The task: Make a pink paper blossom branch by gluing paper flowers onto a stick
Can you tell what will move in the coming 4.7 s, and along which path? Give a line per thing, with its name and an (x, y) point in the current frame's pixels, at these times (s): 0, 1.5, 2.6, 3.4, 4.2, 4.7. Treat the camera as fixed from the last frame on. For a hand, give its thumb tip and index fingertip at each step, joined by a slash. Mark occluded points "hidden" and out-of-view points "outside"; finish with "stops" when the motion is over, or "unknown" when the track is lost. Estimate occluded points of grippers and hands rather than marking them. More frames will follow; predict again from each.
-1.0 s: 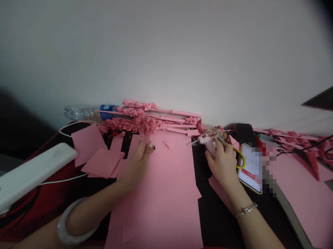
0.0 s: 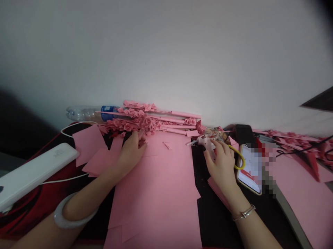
short pink paper blossom branch: (143, 126) (164, 143) (129, 115) (137, 120) (163, 141) (162, 139)
small pink paper flower: hidden (177, 171) (180, 160) (182, 160) (173, 166) (180, 162)
left hand: (144, 143)/(143, 140) (175, 172)/(168, 167) (135, 130)/(133, 129) (145, 136)/(144, 135) (172, 165)/(169, 162) (163, 153)/(161, 166)
right hand: (207, 149)/(210, 139) (179, 165)/(178, 167) (185, 160)/(182, 159) (186, 161)/(183, 161) (178, 169)/(176, 167) (185, 164)/(183, 163)

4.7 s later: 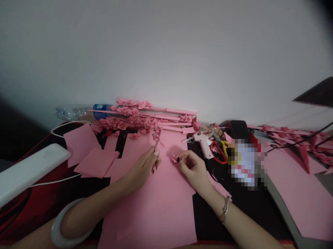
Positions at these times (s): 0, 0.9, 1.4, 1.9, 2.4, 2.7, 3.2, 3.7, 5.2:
short pink paper blossom branch: (157, 137) (165, 148) (169, 155) (170, 156) (170, 156) (166, 151) (172, 152) (174, 155) (164, 143)
left hand: (158, 150)/(156, 164) (172, 163)/(167, 175) (173, 175)/(173, 182) (171, 178)/(173, 184) (171, 178)/(173, 185) (174, 168)/(173, 175) (174, 170)/(171, 181) (173, 173)/(171, 185) (168, 156)/(170, 169)
right hand: (180, 161)/(178, 160) (183, 160)/(181, 157) (176, 169)/(176, 169) (175, 169)/(178, 171) (175, 170)/(177, 172) (177, 170)/(177, 164) (178, 167)/(175, 164) (178, 166)/(176, 170) (201, 146)/(203, 137)

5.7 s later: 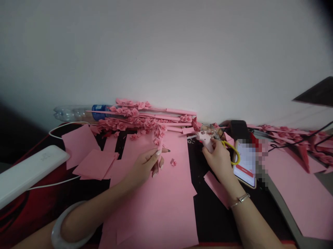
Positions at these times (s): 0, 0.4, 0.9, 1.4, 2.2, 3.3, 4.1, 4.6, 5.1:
pale pink hot glue gun: (205, 140) (218, 136) (190, 149) (183, 151) (193, 148) (186, 155) (186, 155) (186, 155) (190, 153)
short pink paper blossom branch: (160, 138) (157, 136) (150, 135) (152, 135) (169, 141) (144, 132) stops
small pink paper flower: (173, 163) (173, 163) (173, 163) (173, 163) (168, 165) (161, 147) stops
left hand: (163, 150)/(167, 155) (160, 148)/(164, 153) (160, 146)/(155, 156) (166, 157)/(159, 157) (172, 167)/(171, 162) (162, 147)/(158, 143) (162, 148)/(157, 143) (162, 145)/(158, 143) (161, 144)/(157, 144)
right hand: (205, 146)/(210, 139) (210, 144)/(210, 144) (184, 161)/(183, 153) (180, 163)/(183, 156) (184, 156)/(186, 153) (181, 163)/(183, 172) (182, 164)/(184, 172) (183, 164)/(185, 174) (189, 158)/(188, 157)

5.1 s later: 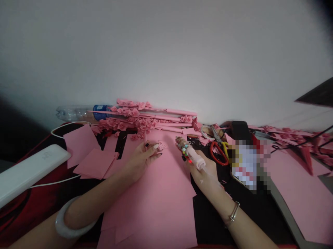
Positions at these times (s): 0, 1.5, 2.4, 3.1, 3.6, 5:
pale pink hot glue gun: (190, 154) (201, 146) stops
short pink paper blossom branch: (143, 131) (156, 139) (156, 137) (160, 139) (162, 143) (171, 154)
small pink paper flower: (161, 146) (173, 161) (171, 161) (173, 163) (181, 155) (179, 153)
left hand: (160, 145)/(156, 144) (173, 159)/(167, 158) (174, 160)/(170, 160) (170, 160)/(168, 160) (166, 155)/(166, 165) (172, 163)/(169, 174)
right hand: (189, 159)/(188, 157) (179, 163)/(176, 162) (176, 162)/(175, 162) (176, 160)/(178, 165) (187, 157)/(185, 157) (185, 161)/(178, 158)

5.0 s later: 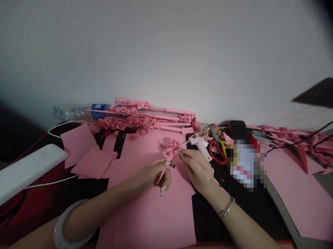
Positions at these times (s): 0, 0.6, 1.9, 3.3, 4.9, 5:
small pink paper flower: (178, 152) (174, 157) (178, 157) (171, 159) hidden hidden
left hand: (171, 162)/(168, 173) (170, 162)/(177, 167) (173, 165)/(176, 173) (176, 170)/(173, 180) unknown

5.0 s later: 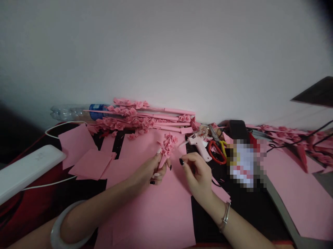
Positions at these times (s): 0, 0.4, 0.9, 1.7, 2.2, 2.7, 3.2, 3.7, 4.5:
pale pink hot glue gun: (200, 145) (200, 145) (200, 145) (198, 142) (199, 141) (201, 141) (183, 154) (183, 154) (182, 157)
short pink paper blossom branch: (167, 149) (174, 153) (175, 152) (161, 141) (160, 139) (160, 137) (161, 139) (162, 139) (158, 137)
left hand: (162, 148)/(168, 168) (172, 155)/(166, 175) (171, 157)/(165, 177) (167, 155)/(169, 157) (168, 154)/(160, 161) (168, 159)/(166, 163) (169, 159)/(167, 167) (168, 159)/(167, 169) (169, 157)/(166, 166)
right hand: (185, 161)/(181, 161) (179, 165)/(175, 165) (178, 166)/(175, 172) (197, 146)/(201, 137) (199, 146)/(204, 140) (192, 151)/(191, 147) (182, 163)/(187, 168) (183, 161)/(184, 167) (183, 161)/(185, 165)

